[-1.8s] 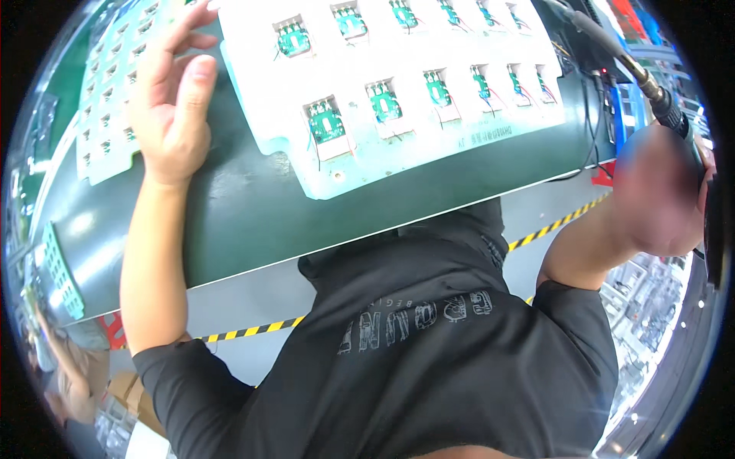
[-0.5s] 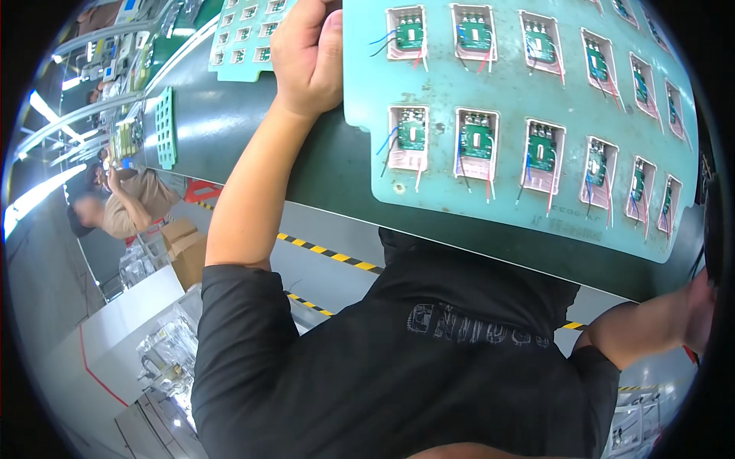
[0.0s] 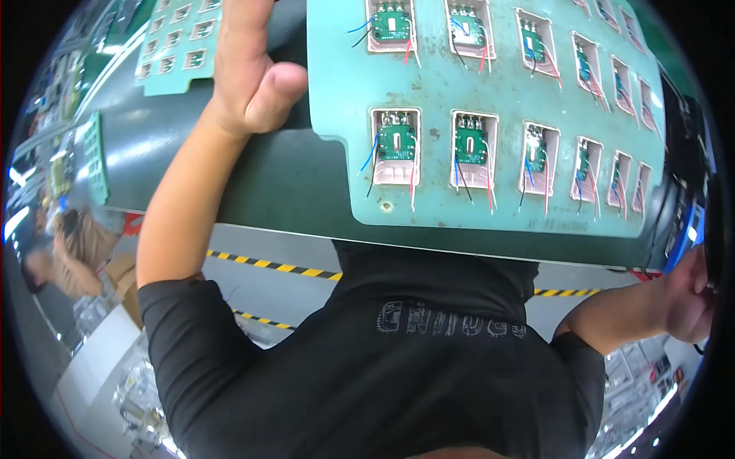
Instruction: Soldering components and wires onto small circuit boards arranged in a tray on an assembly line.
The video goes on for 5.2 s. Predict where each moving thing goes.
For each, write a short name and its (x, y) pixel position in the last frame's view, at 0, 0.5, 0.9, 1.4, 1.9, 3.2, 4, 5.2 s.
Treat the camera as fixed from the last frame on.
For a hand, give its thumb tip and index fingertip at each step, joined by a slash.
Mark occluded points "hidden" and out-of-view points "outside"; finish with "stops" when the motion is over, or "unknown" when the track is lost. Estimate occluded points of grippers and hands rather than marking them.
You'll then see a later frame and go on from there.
black soldering iron: hidden (683, 294) (657, 290) (629, 252) (631, 247) (621, 264) (612, 265) (603, 254)
mint green slotted cover plate: (508, 44) (532, 71) (532, 71) (532, 71) (532, 71) hidden (522, 80) (526, 64)
cream tray of circuit boards: hidden hidden hidden hidden hidden hidden (492, 107) (505, 85)
left hand: (336, 57)/outside (379, 103)/outside (347, 132)/outside (406, 142)/outside (408, 136)/outside unknown

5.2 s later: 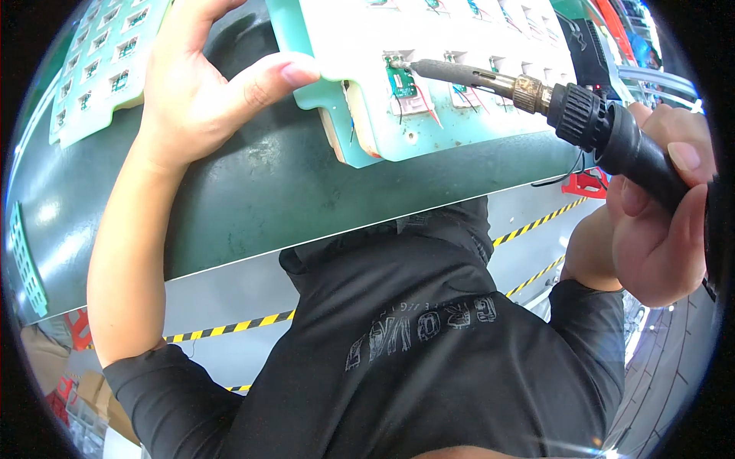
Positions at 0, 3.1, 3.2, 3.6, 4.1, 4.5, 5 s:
black soldering iron: (578, 115) hidden hidden (576, 32) (552, 16) (583, 45) (562, 19)
mint green slotted cover plate: (454, 14) (430, 1) (430, 0) (436, 2) (438, 3) stops
cream tray of circuit boards: (443, 31) outside outside outside outside (429, 0) outside
left hand: (300, 76)/outside (297, 94)/outside (298, 101)/outside (303, 99)/outside (303, 101)/outside stops

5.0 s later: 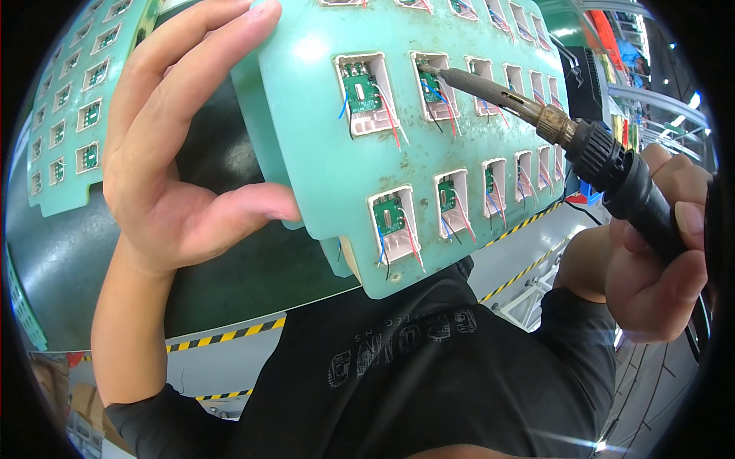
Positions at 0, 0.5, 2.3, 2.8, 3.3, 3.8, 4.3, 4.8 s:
black soldering iron: (597, 155) (593, 151) hidden hidden (592, 84) (605, 90) (601, 76) hidden
mint green slotted cover plate: (466, 88) (464, 90) (426, 119) (416, 126) (452, 106) (437, 129) (398, 143) (369, 128)
small circuit board module in white housing: hidden hidden (410, 11) (404, 22) (441, 19) (417, 41) (368, 28) (325, 15)
left hand: (301, 219)/(252, 12) (302, 221)/(253, 14) (198, 105)/(190, 34) (199, 111)/(189, 34) (231, 118)/(216, 36) (214, 117)/(199, 53) (181, 123)/(174, 59) (150, 111)/(161, 86)

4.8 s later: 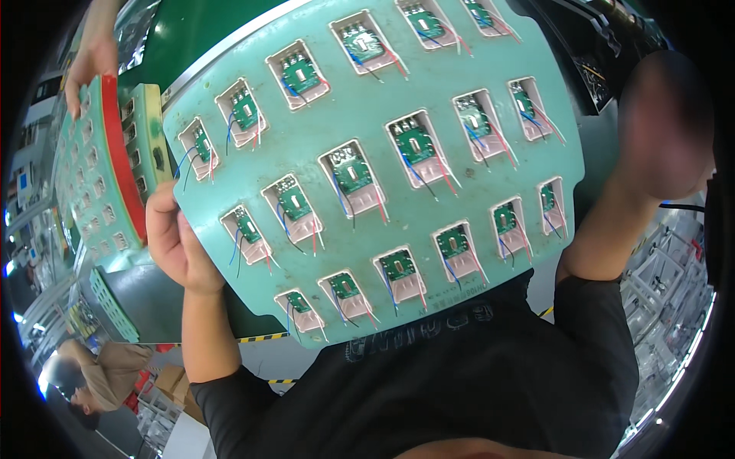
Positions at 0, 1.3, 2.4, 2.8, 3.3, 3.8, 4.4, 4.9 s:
mint green slotted cover plate: (373, 170) (321, 83) (347, 117) (349, 125) (355, 129) (336, 104) (120, 169) (106, 287)
small circuit board module in white housing: (296, 75) (190, 9) (291, 23) (298, 15) (300, 17) (304, 34) (308, 54) (308, 54)
left hand: (185, 211)/(188, 187) (124, 266)/(138, 231) (176, 221)/(170, 139) (171, 211)/(172, 140) (168, 220)/(167, 135) (158, 231)/(151, 147) (113, 297)/(101, 264) (115, 327)/(113, 322)

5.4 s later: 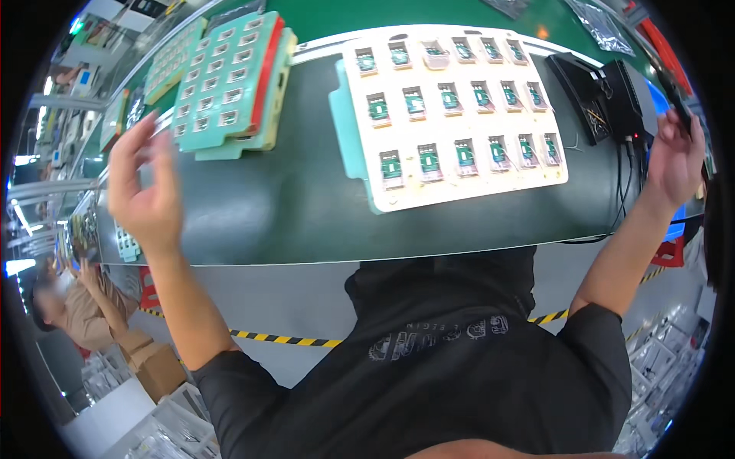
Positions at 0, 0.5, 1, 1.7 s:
black soldering iron: (668, 83) (652, 87) (647, 92) (631, 79)
cream tray of circuit boards: (457, 110) (457, 110) (457, 110) (405, 105)
small circuit board module in white housing: (434, 54) (424, 58) (431, 52) (387, 51)
left hand: (161, 140)/(143, 120) (415, 69)/(403, 41) (377, 63)/(356, 33) (308, 118)/(317, 128)

